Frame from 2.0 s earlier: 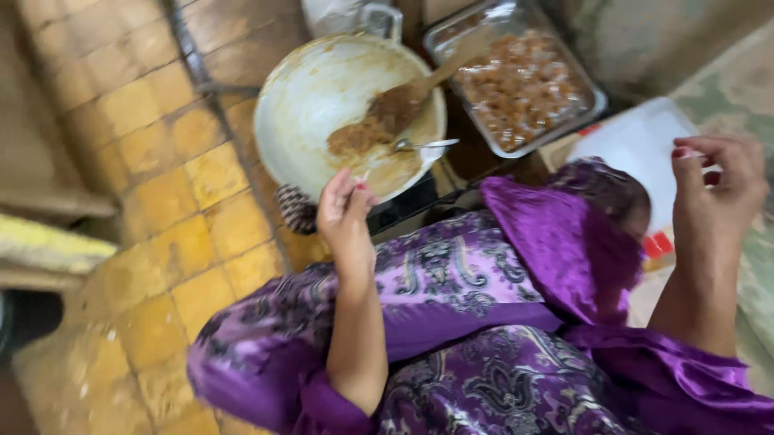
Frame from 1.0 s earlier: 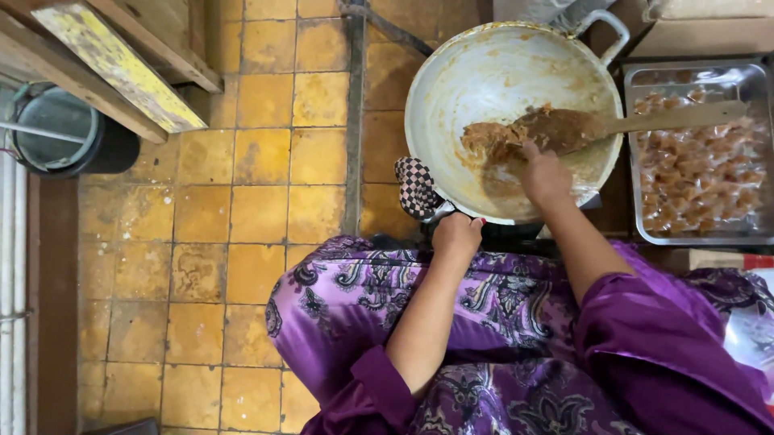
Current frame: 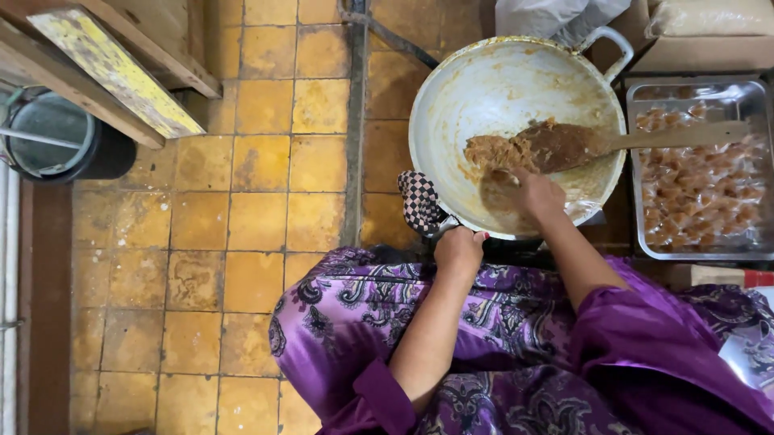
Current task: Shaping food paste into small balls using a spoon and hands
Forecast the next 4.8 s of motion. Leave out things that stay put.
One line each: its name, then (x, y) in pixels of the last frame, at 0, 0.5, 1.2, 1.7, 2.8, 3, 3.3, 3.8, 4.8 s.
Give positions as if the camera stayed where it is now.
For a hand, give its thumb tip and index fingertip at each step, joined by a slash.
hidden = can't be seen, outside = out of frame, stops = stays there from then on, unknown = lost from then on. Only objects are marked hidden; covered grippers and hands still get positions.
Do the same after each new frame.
metal spoon: (505, 175) (507, 178) (514, 187) (508, 182) (516, 192) (507, 187) (508, 183) (488, 182) (485, 184)
right hand: (511, 188)/(507, 172) (521, 192)/(511, 176) (528, 193)/(513, 181) (513, 195)/(516, 183) (535, 198)/(521, 188) (517, 200)/(512, 185) (518, 196)/(515, 179) (507, 193)/(493, 179) (500, 200)/(494, 179)

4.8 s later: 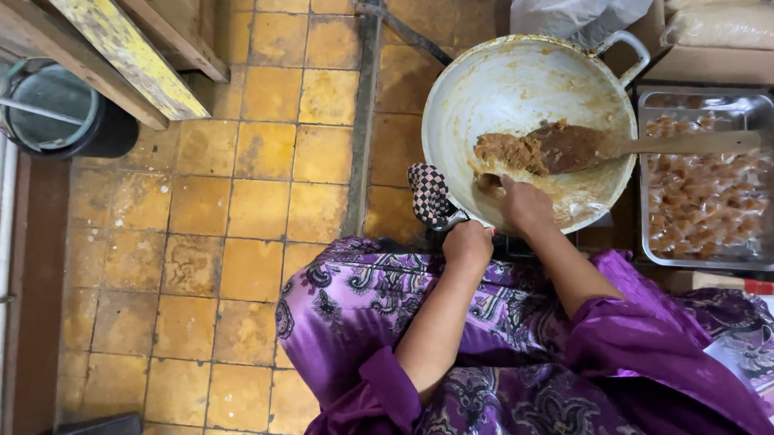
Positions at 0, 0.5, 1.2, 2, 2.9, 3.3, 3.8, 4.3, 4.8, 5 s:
metal spoon: (492, 181) (504, 184) (598, 204) (606, 238) (630, 160) (557, 190) (578, 200) (619, 220) stops
small ball of brown paste: hidden hidden (568, 191) (589, 231) (547, 202) (555, 206) (577, 226) (591, 257) (622, 263) (626, 273)
clear plastic wrapper: hidden hidden (544, 212) (582, 247) (536, 209) (548, 213) (574, 223) (587, 265) (618, 260) (628, 269)
left hand: (491, 229)/(479, 238) (493, 232)/(482, 241) (555, 225)/(547, 181) (578, 258)/(561, 202) (539, 223)/(513, 175) (536, 227)/(522, 178) (546, 222)/(552, 198) (570, 245)/(574, 238) (603, 273)/(615, 243) (622, 287)/(628, 253)
right hand: (506, 198)/(501, 178) (523, 198)/(507, 181) (614, 247)/(620, 202) (598, 265)/(625, 236) (633, 208)/(655, 175) (564, 194)/(566, 187) (611, 248)/(597, 219) (613, 273)/(602, 253) (644, 287)/(628, 246) (655, 302)/(646, 240)

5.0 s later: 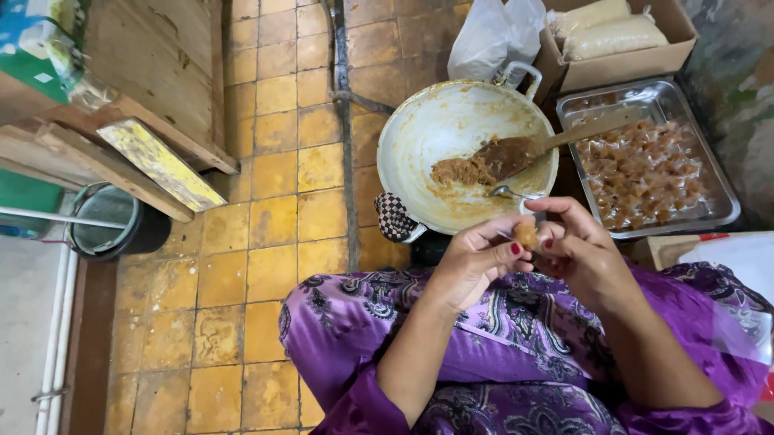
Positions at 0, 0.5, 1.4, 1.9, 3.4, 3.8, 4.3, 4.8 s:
small ball of brown paste: (525, 234) (513, 220) (548, 262) (538, 260) (541, 253) (535, 263) (524, 245) (511, 233)
clear plastic wrapper: (525, 231) (509, 219) (543, 271) (548, 262) (541, 257) (535, 263) (524, 245) (511, 233)
left hand: (521, 245)/(527, 220) (516, 222)/(517, 208) (531, 265)/(537, 252) (539, 275)/(543, 241) (538, 265)/(543, 237) (521, 251)/(529, 243) (508, 228)/(511, 225) (494, 222)/(500, 210)
right hand: (550, 252)/(532, 205) (535, 243)/(542, 234) (567, 238)/(560, 237) (575, 279)/(579, 269) (549, 268)/(559, 260) (552, 242)/(541, 246) (533, 225)/(530, 230) (520, 245)/(520, 218)

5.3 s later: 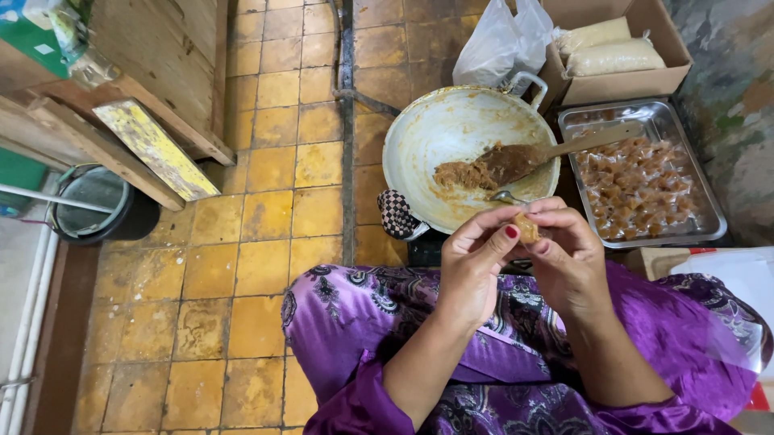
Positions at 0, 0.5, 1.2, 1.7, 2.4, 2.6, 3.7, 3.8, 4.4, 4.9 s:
small ball of brown paste: (525, 228) (528, 227) (536, 237) (528, 240) (544, 254) (544, 255) (527, 234) (520, 223) (519, 227) (524, 230)
clear plastic wrapper: (525, 228) (528, 227) (536, 237) (528, 240) (542, 248) (542, 249) (527, 227) (518, 222) (519, 227) (523, 228)
left hand: (514, 223)/(515, 206) (515, 224)/(515, 209) (531, 238)/(529, 221) (504, 234)/(509, 222) (543, 262)/(536, 238) (543, 262)/(539, 244) (511, 229)/(519, 213) (504, 227)/(510, 212) (506, 232)/(501, 205) (506, 231)/(507, 209)
right hand: (538, 238)/(535, 219) (538, 235)/(537, 218) (546, 240)/(543, 228) (552, 231)/(538, 224) (556, 262)/(552, 249) (553, 262)/(550, 252) (547, 236)/(544, 217) (547, 234)/(541, 212) (533, 229)/(535, 221) (552, 235)/(540, 217)

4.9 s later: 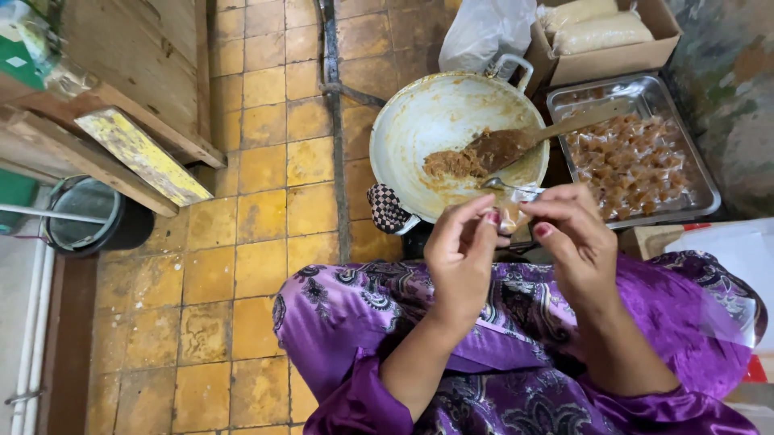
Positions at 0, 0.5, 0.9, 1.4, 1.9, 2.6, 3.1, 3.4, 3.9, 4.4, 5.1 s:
metal spoon: (509, 186) (509, 186) (509, 186) (509, 186) (509, 186) (509, 186) (509, 186) (509, 186) (509, 186) (509, 186) (494, 183)
small ball of brown paste: (510, 219) (533, 243) (533, 246) (532, 248) (531, 251) (527, 237) (524, 227) hidden hidden hidden hidden
clear plastic wrapper: (509, 216) (533, 241) (533, 244) (532, 247) (531, 251) (527, 237) (524, 227) hidden hidden hidden hidden
left hand: (492, 221)/(491, 198) (529, 251)/(526, 235) (530, 257)/(529, 244) (531, 258)/(531, 245) (530, 258)/(515, 211) (541, 267)/(535, 251) (525, 238)/(506, 216) (481, 218)/(493, 209) (516, 220)/(532, 235) (580, 278)/(582, 247) (476, 250)/(485, 241)
right hand: (539, 222)/(526, 205) (541, 246)/(537, 235) (541, 256)/(539, 247) (543, 255)/(541, 247) (571, 249)/(541, 225) (550, 262)/(547, 253) (539, 226)/(529, 218) (564, 213)/(551, 204) (742, 274)/(752, 250) (671, 280)/(687, 242) (509, 192)/(512, 187)

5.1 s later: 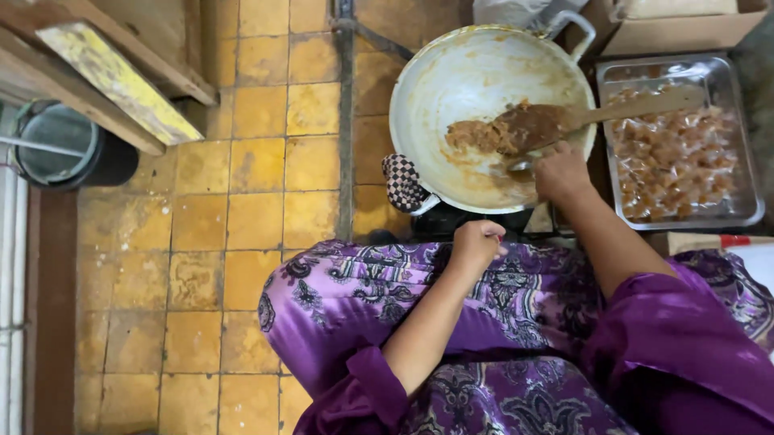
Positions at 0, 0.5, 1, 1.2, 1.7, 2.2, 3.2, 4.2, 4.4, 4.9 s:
metal spoon: (522, 164) (506, 137) (500, 155) (497, 164) (504, 157) (502, 162) (511, 158) (493, 154) (489, 164) (481, 160)
left hand: (496, 238)/(507, 231) (486, 221)/(480, 234) (481, 218)/(476, 233) stops
right hand: (537, 176)/(541, 170) (525, 152)/(522, 145) (507, 169)/(506, 158) (508, 180)/(504, 166) (508, 169)/(513, 163) (504, 172)/(508, 162) (520, 171)/(520, 167) (505, 174)/(506, 165) (501, 179)/(502, 173) (494, 172)/(492, 171)

